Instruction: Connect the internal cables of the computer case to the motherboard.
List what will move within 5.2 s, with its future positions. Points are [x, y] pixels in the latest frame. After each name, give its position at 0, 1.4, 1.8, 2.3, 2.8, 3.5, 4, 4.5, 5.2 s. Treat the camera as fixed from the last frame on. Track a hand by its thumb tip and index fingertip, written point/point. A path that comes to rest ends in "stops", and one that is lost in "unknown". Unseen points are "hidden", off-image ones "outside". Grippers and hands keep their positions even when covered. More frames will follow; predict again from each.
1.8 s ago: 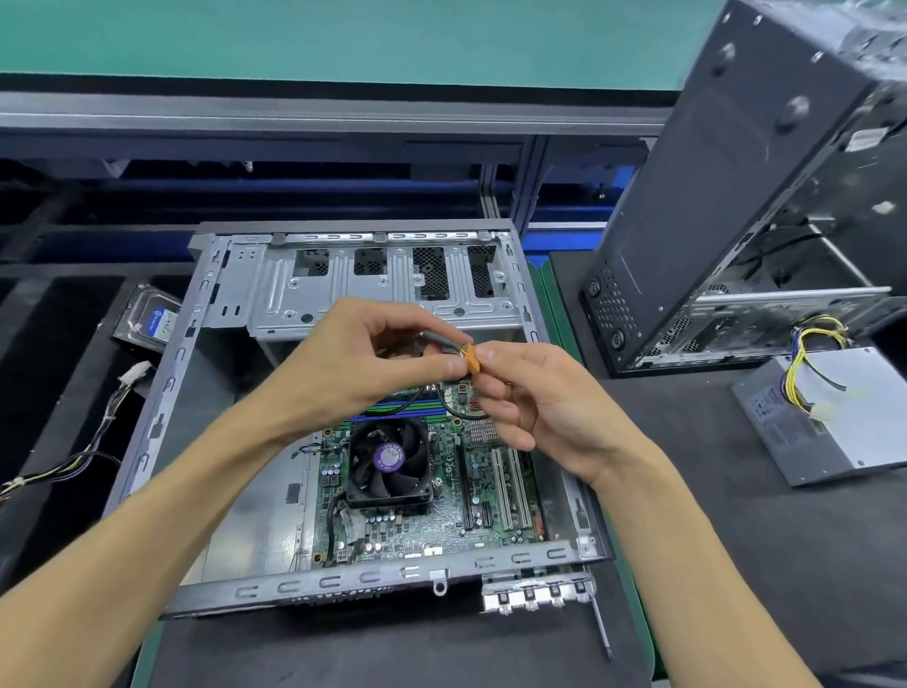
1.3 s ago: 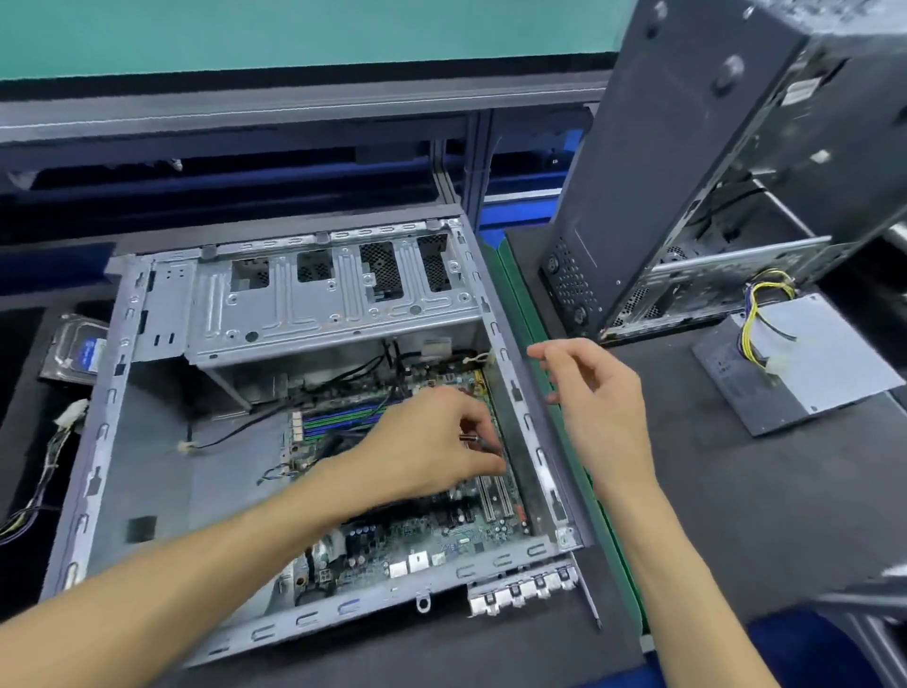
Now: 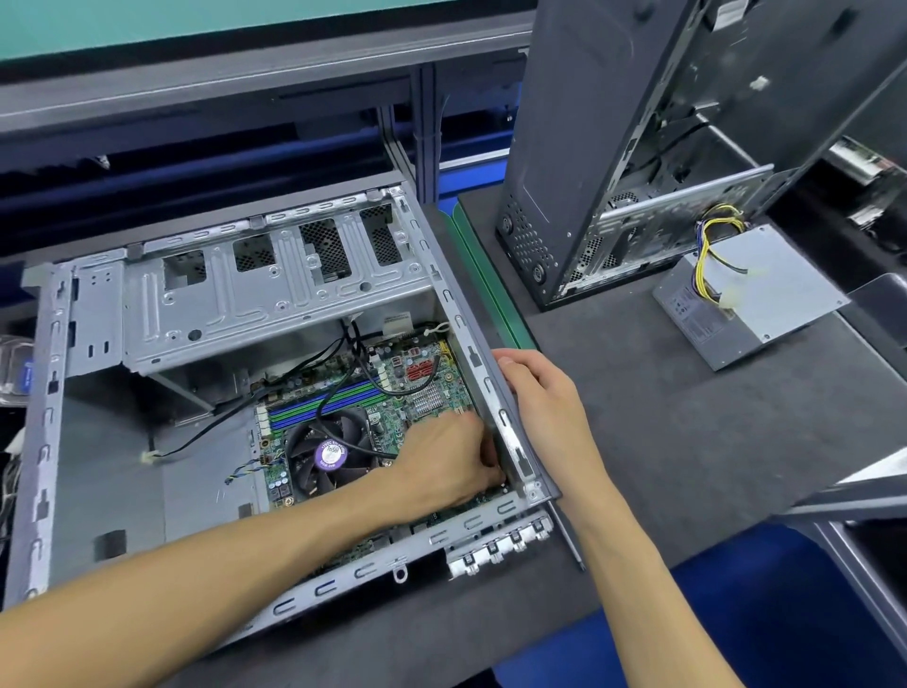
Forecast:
black cable with orange connector: [323, 423] [323, 418] [323, 423] [331, 419] [331, 423] [337, 402] [372, 454] [385, 463] [379, 436]
left hand: [507, 465]/[483, 461] [495, 472]/[489, 450] [502, 472]/[486, 452] [493, 461]/[488, 452] [486, 452]/[475, 457] [496, 441]/[470, 434] [326, 394]/[333, 386] [292, 462]/[293, 420] [252, 387]/[246, 397]
right hand: [506, 358]/[485, 352] [498, 357]/[483, 357] [497, 358]/[482, 357] [498, 358]/[483, 357] [500, 359]/[484, 357] [503, 356]/[484, 355] [408, 323]/[390, 330] [326, 459]/[313, 411] [361, 383]/[351, 355]

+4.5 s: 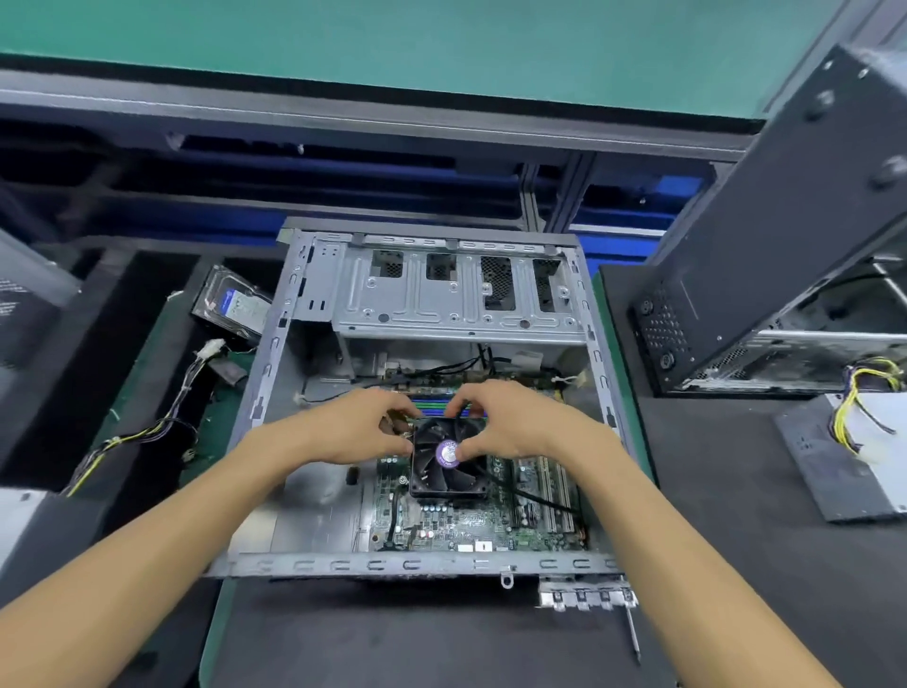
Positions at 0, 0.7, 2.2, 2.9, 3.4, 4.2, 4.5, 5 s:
black cable with orange connector: [493, 479] [483, 453] [546, 435] [525, 440] [547, 435] [534, 440] [563, 435] [574, 439]
left hand: [416, 447]/[421, 411] [397, 372]/[389, 378] [554, 386]/[558, 377] [521, 404]/[543, 387] [537, 381]/[542, 380] [543, 385]/[543, 384] [557, 382]/[553, 378] [562, 382]/[560, 378]
right hand: [449, 456]/[444, 411] [486, 402]/[479, 374] [600, 344]/[596, 324] stops

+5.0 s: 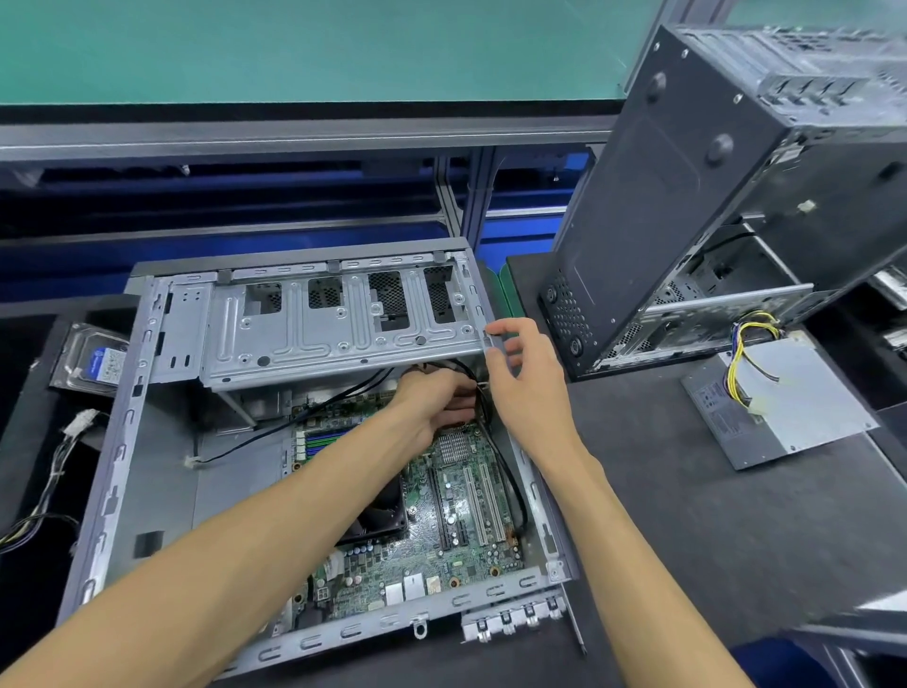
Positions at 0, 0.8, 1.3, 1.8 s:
left hand: [473, 389]/[471, 386] [462, 385]/[465, 392] [464, 386]/[466, 391] [483, 413]/[464, 361]

